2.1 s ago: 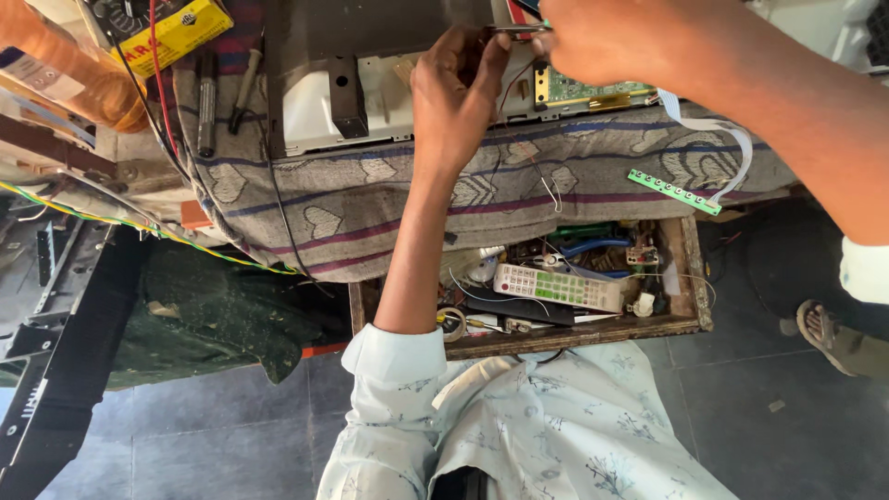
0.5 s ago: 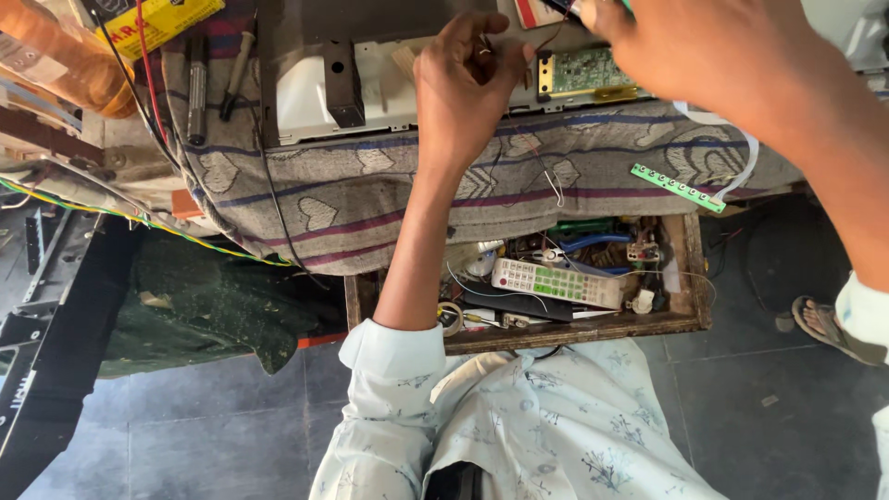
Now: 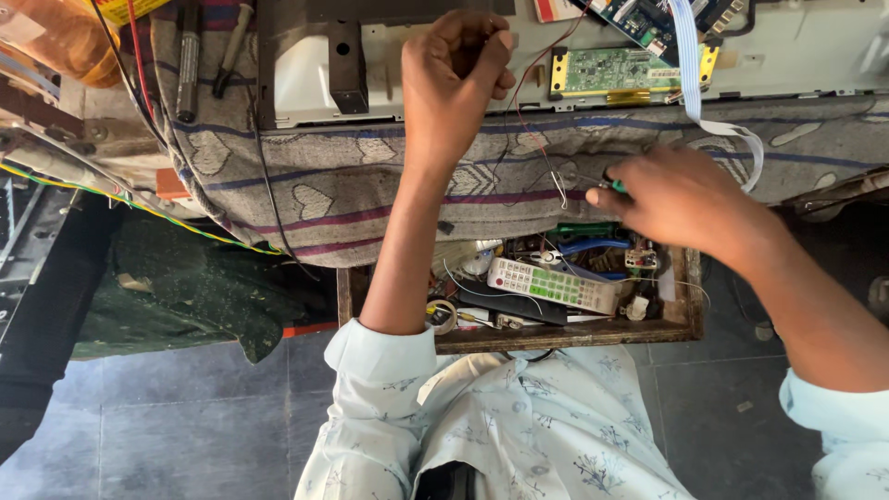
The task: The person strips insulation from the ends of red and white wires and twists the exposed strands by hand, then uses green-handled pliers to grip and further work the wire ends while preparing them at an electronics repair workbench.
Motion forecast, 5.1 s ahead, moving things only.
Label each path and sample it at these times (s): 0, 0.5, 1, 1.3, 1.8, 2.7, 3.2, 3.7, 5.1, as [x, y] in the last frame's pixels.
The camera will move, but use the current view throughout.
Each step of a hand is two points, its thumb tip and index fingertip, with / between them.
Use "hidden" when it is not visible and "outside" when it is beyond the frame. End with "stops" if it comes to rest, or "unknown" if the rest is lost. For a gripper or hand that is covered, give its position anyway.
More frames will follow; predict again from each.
green-handled wire stripper pliers: [611, 183] [634, 147] [817, 88] [611, 13] [565, 4] [580, 29] [578, 34] outside outside
thin red and white wire ends: [493, 36] [493, 31] [505, 38] [509, 25] [510, 30] [505, 39] [503, 42] [525, 22] [528, 24]
thin red lead with white tail: [539, 150] [527, 89] [562, 147] stops
left hand: [504, 35]/[506, 32] [497, 41]/[495, 37] [506, 39]/[510, 36] [509, 33]/[512, 31] [507, 31]/[513, 30] [500, 33]/[506, 22] [497, 38]/[491, 36] [521, 22]/[508, 26] [514, 19]/[512, 29]
right hand: [592, 199]/[630, 199] [597, 165]/[618, 145] [837, 117]/[773, 42] [572, 45]/outside [533, 27]/[549, 15] [546, 30]/[566, 21] [541, 45]/[567, 35] [546, 16]/[567, 2] [657, 24]/outside

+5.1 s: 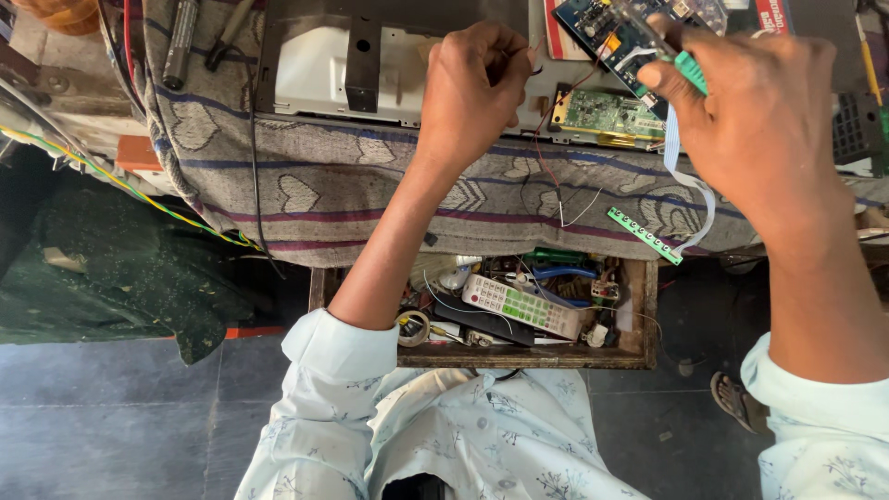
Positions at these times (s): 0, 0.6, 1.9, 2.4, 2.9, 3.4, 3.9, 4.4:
green-handled wire stripper pliers: [675, 58] [591, 45] [573, 57] [568, 56] [610, 47] [578, 55] stops
right hand: [653, 81]/[665, 38] [661, 73]/[626, 3] [631, 68]/[633, 58] [633, 76]/[629, 24] [654, 75]/[644, 27] [640, 81]/[638, 27] [632, 76]/[634, 45] [634, 73]/[630, 37]

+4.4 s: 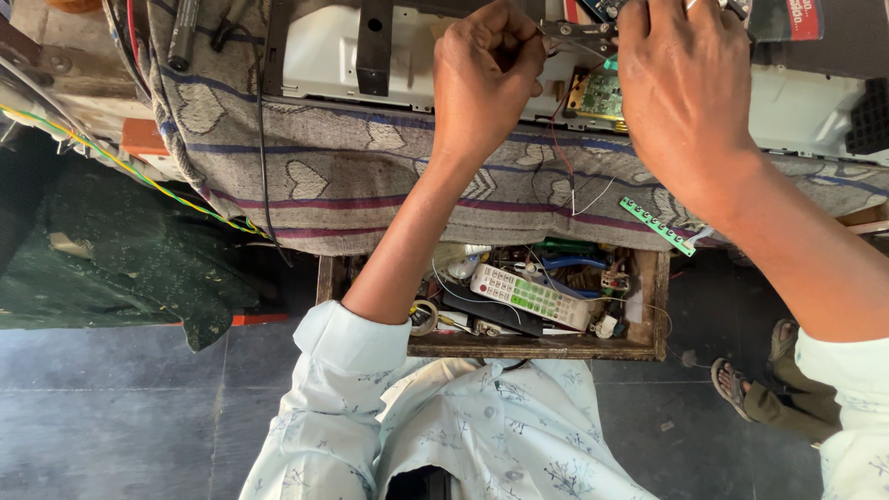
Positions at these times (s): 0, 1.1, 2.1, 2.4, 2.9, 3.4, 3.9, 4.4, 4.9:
green-handled wire stripper pliers: [594, 39] hidden [577, 27] [579, 33] [620, 16] [594, 30] stops
right hand: [654, 56]/[651, 18] [702, 24]/[691, 15] [563, 52]/[577, 32] [564, 52]/[580, 39] [701, 41]/[683, 8] [675, 51]/[651, 15] [679, 46]/[662, 27] [682, 53]/[663, 20] [678, 52]/[658, 29]

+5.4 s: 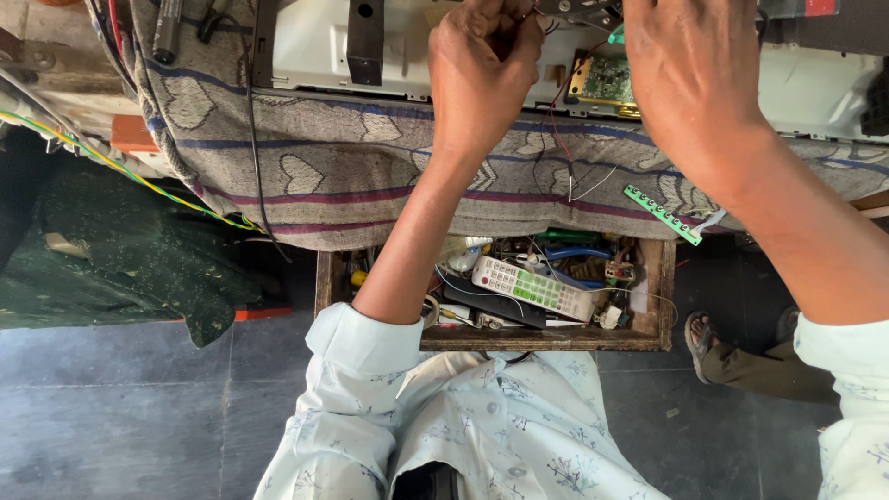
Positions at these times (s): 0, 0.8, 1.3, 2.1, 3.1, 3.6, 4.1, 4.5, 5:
green-handled wire stripper pliers: [594, 11] [595, 12] [596, 8] hidden [542, 248] stops
thin red and white wire ends: [545, 21] [545, 21] [545, 16] [547, 34] [546, 30] [546, 37] stops
left hand: [532, 16]/[525, 23] [532, 14]/[526, 22] [535, 13]/[529, 32] [537, 14]/[538, 28] [535, 32]/[538, 31] [538, 41]/[539, 43] [540, 42]/[540, 39] [547, 39]/[541, 40] [545, 37]/[537, 33]
right hand: [679, 36]/[657, 9] [672, 34]/[651, 5] [683, 28]/[663, 13] [749, 17]/[741, 12] [567, 52]/outside [587, 0]/outside [572, 37]/[565, 28] [566, 45]/[570, 35] [571, 46]/[569, 38]

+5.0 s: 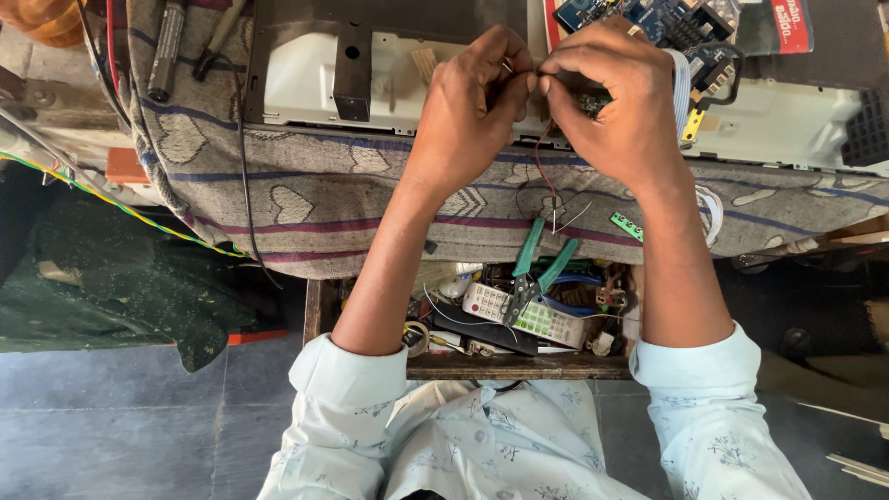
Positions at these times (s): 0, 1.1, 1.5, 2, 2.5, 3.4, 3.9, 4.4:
thin red and white wire ends: [535, 74] [548, 70] [551, 72] [551, 75] [553, 74] [561, 60] [548, 68] [553, 75]
left hand: [529, 74]/[521, 70] [530, 72]/[530, 65] [532, 75]/[530, 68] [532, 87]/[528, 67] [535, 88]/[531, 70] [535, 73]/[533, 65] [533, 79]/[532, 66] [541, 77]/[541, 67]
right hand: [555, 82]/[552, 75] [569, 73]/[572, 66] [570, 71]/[575, 73] [561, 72]/[576, 80] [565, 72]/[570, 80] [595, 59]/[588, 53] [572, 70]/[568, 70] [574, 79]/[575, 83]

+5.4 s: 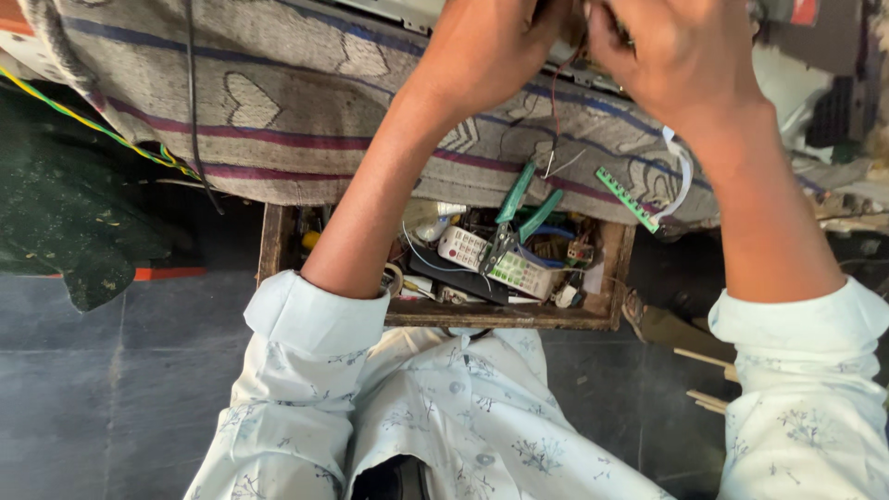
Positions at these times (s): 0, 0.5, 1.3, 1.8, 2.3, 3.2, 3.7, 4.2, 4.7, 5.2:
thin red lead with white tail: [553, 121] [553, 121] [548, 113] [569, 121] [600, 100] [533, 106] [530, 106] [526, 107] [540, 117] [547, 108]
right hand: [615, 21]/[621, 17] [644, 38]/[641, 72] [539, 182]/[538, 175] [521, 219]/[524, 200] [594, 141]/[603, 126] [567, 15]/outside [566, 13]/outside [560, 12]/outside outside outside

